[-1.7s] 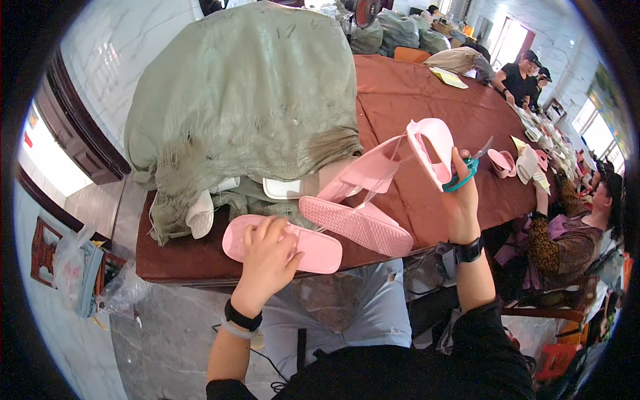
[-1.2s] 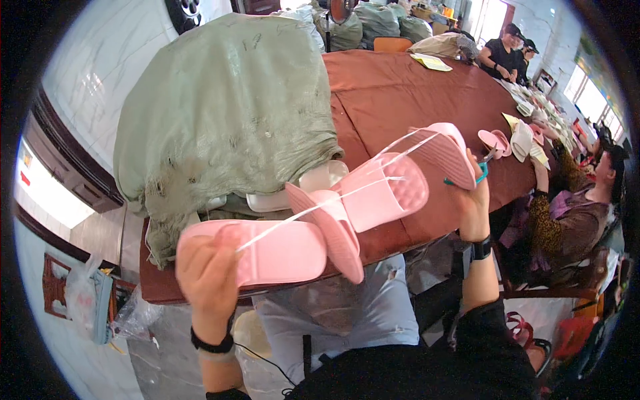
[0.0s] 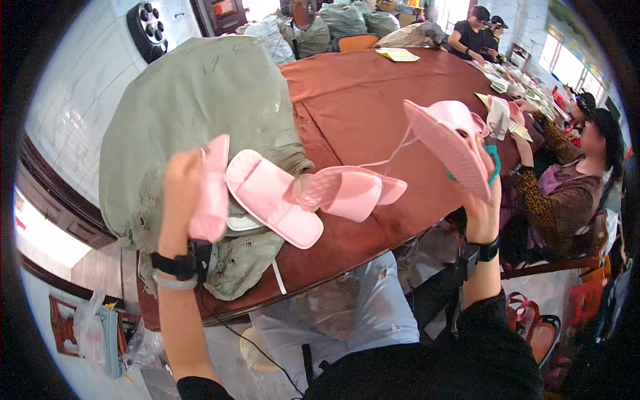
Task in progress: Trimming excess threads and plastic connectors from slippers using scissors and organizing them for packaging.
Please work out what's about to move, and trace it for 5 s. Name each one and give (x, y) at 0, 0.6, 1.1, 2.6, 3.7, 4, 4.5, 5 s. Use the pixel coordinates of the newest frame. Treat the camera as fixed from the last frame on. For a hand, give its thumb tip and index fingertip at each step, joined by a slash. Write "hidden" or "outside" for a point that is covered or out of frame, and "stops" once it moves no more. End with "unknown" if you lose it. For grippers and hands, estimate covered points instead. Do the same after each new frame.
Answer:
teal-handled scissors: (490, 160) (422, 188) (421, 218) (344, 282) (363, 288) (351, 307) (401, 275) (275, 329)
pair of pink slippers: (425, 160) (416, 169) (372, 200) (308, 303) (302, 332) (286, 324) (162, 292) (147, 379)
pair of pink slippers: (245, 195) (258, 208) stops
white plastic string: (390, 155) (380, 166) (371, 176) (348, 284) (341, 328) (324, 318) (337, 327) (249, 315)
white plastic string: (190, 206) (252, 201) stops
left hand: (195, 163)/(200, 153) (304, 267)/(286, 221) (249, 263)/(244, 249) (233, 320)/(246, 288) (289, 345)/(270, 315) (283, 342)/(261, 318) (145, 376)/(134, 364) outside
right hand: (468, 160)/(476, 138) (448, 143)/(432, 137) (417, 204)/(422, 176) (311, 301)/(307, 285) (365, 296)/(346, 304) (338, 334)/(337, 306) (379, 294)/(391, 267) (269, 348)/(260, 328)

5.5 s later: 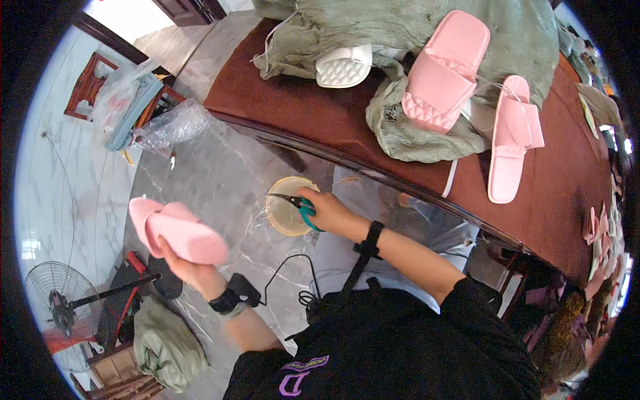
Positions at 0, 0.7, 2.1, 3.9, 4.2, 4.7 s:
teal-handled scissors: (301, 206) (280, 200) (569, 217) hidden hidden (571, 211)
pair of pink slippers: (176, 233) (158, 249) (603, 234) stops
pair of pink slippers: (478, 102) (478, 102) (452, 97) (495, 202) (493, 203) (474, 187)
white plastic string: (500, 88) (500, 88) (465, 89) (532, 252) (530, 250) (484, 243)
left hand: (159, 239)/(164, 219) (145, 255)/(142, 237) (405, 110)/(393, 79) (434, 181)/(446, 170) (440, 187)/(453, 178) (413, 169)/(427, 154)
right hand: (302, 215)/(298, 197) (273, 213)/(275, 194) (566, 200)/(573, 196) (549, 170)/(540, 157) (543, 161)/(535, 154) (567, 195)/(572, 187)

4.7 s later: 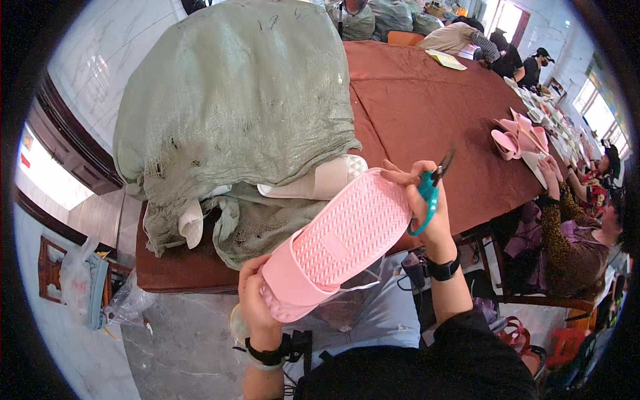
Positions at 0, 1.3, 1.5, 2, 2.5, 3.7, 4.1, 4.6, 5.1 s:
teal-handled scissors: (429, 190) (382, 290) (383, 293) (401, 266) (370, 276) (266, 382) (228, 338) (229, 330) (282, 293)
pair of pink slippers: (335, 245) (300, 243) (296, 244) (295, 248) (306, 249) (119, 363) (126, 377) (136, 358) (205, 299)
white plastic string: (360, 286) (340, 273) (336, 274) (326, 294) (329, 287) (174, 320) hidden hidden hidden
left hand: (260, 276)/(267, 258) (227, 291)/(231, 275) (224, 292)/(226, 277) (225, 293)/(230, 279) (243, 289)/(252, 272) (151, 397)/(143, 392) outside (163, 392)/(159, 380) (196, 352)/(191, 343)
right hand: (410, 185)/(415, 169) (383, 296)/(348, 293) (381, 304)/(351, 280) (391, 281)/(371, 262) (339, 292)/(358, 270) (266, 381)/(251, 370) (228, 356)/(222, 346) (232, 335)/(223, 325) (273, 305)/(276, 275)

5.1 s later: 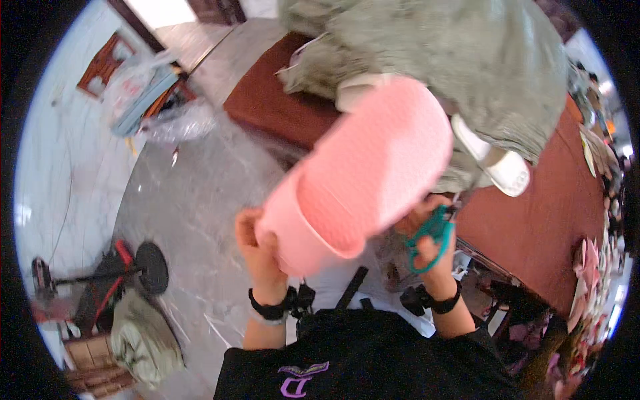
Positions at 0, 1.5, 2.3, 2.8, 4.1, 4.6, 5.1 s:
teal-handled scissors: (436, 232) (540, 274) (490, 213) (568, 281) (535, 271) (527, 280) (524, 271)
pair of pink slippers: (350, 180) (580, 270) stops
pair of white slippers: (490, 158) (471, 173) (384, 246) (366, 150) (466, 155) stops
pair of white slippers: hidden (482, 134) (489, 182) (573, 244) (514, 241) stops
white plastic string: hidden hidden hidden (596, 215) (520, 216) (532, 216) (473, 227)
white plastic string: hidden hidden hidden (409, 213) (443, 197) stops
left hand: (265, 231)/(258, 213) (499, 185)/(494, 178) (384, 278)/(380, 257) (364, 151)/(344, 133) (505, 218)/(505, 218) (511, 228)/(514, 225) (467, 198)/(470, 197)
right hand: (428, 241)/(432, 209) (547, 268)/(547, 260) (485, 217)/(499, 193) (569, 265)/(577, 262) (538, 262)/(534, 253) (532, 279)/(509, 269) (519, 271)/(518, 247)

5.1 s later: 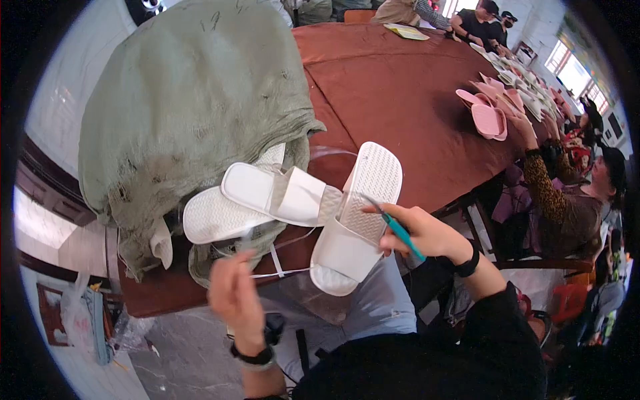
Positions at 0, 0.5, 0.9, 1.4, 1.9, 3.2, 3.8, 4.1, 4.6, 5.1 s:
teal-handled scissors: (395, 227) (385, 236) (388, 230) (383, 234) (396, 142) (455, 164) (367, 156) (429, 166) (380, 153) (402, 190)
pair of white slippers: (258, 203) (258, 203) (258, 203) (258, 203) (258, 203) (258, 203) (258, 184) (276, 215) (308, 227) (336, 259)
pair of white slippers: (358, 218) (360, 222) (366, 220) (357, 220) (359, 218) (440, 68) stops
white plastic string: (275, 273) (150, 355) hidden hidden hidden hidden hidden hidden hidden hidden
white plastic string: (290, 240) (290, 240) (290, 240) (290, 240) (290, 240) (290, 240) (318, 184) (286, 245) (342, 193) (364, 187)
left hand: (242, 266)/(248, 258) (155, 381)/(152, 376) (209, 337)/(209, 335) (301, 310)/(298, 293) (314, 279)/(320, 269) (194, 248)/(176, 219) (178, 270)/(169, 256) (180, 277)/(170, 267) (221, 283)/(221, 265) (240, 284)/(243, 267)
right hand: (382, 238)/(371, 214) (374, 245)/(371, 195) (379, 242)/(372, 197) (369, 252)/(367, 200) (385, 150)/(383, 137) (440, 157)/(439, 146) (353, 163)/(350, 143) (407, 183)/(415, 175) (378, 199)/(366, 177) (404, 218)/(385, 201)

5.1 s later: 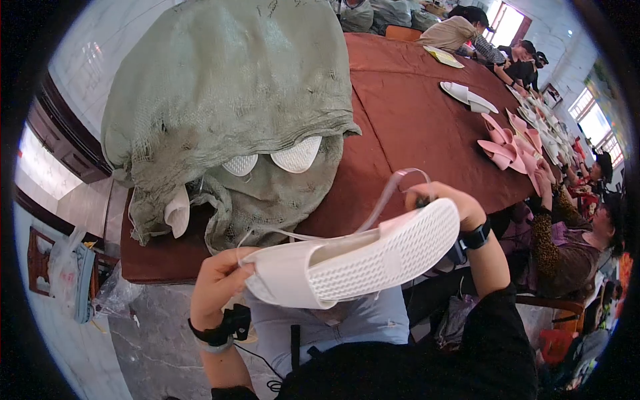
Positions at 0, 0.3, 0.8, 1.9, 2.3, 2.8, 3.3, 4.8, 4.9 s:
teal-handled scissors: (422, 202) (436, 219) (429, 192) (424, 273) (397, 291) (368, 284) (386, 266) (411, 248) (410, 251)
pair of white slippers: (350, 258) (349, 245) (341, 231) (345, 190) (341, 201) stops
white plastic string: (385, 195) (361, 186) (412, 172) (371, 157) (333, 234) (318, 253) (269, 268) hidden hidden
left hand: (252, 268)/(258, 251) (264, 259)/(271, 248) (271, 253)/(277, 243) (351, 218)/(352, 211) (326, 250)/(324, 245) (304, 287)/(298, 283) (210, 328)/(204, 328) (197, 349)/(198, 353) (185, 339)/(188, 341)
right hand: (421, 227)/(404, 210) (416, 222)/(397, 196) (409, 187)/(413, 179) (422, 276)/(405, 261) (408, 286)/(360, 280) (377, 275)/(340, 289) (385, 257)/(360, 253) (416, 232)/(396, 226) (415, 235)/(394, 230)

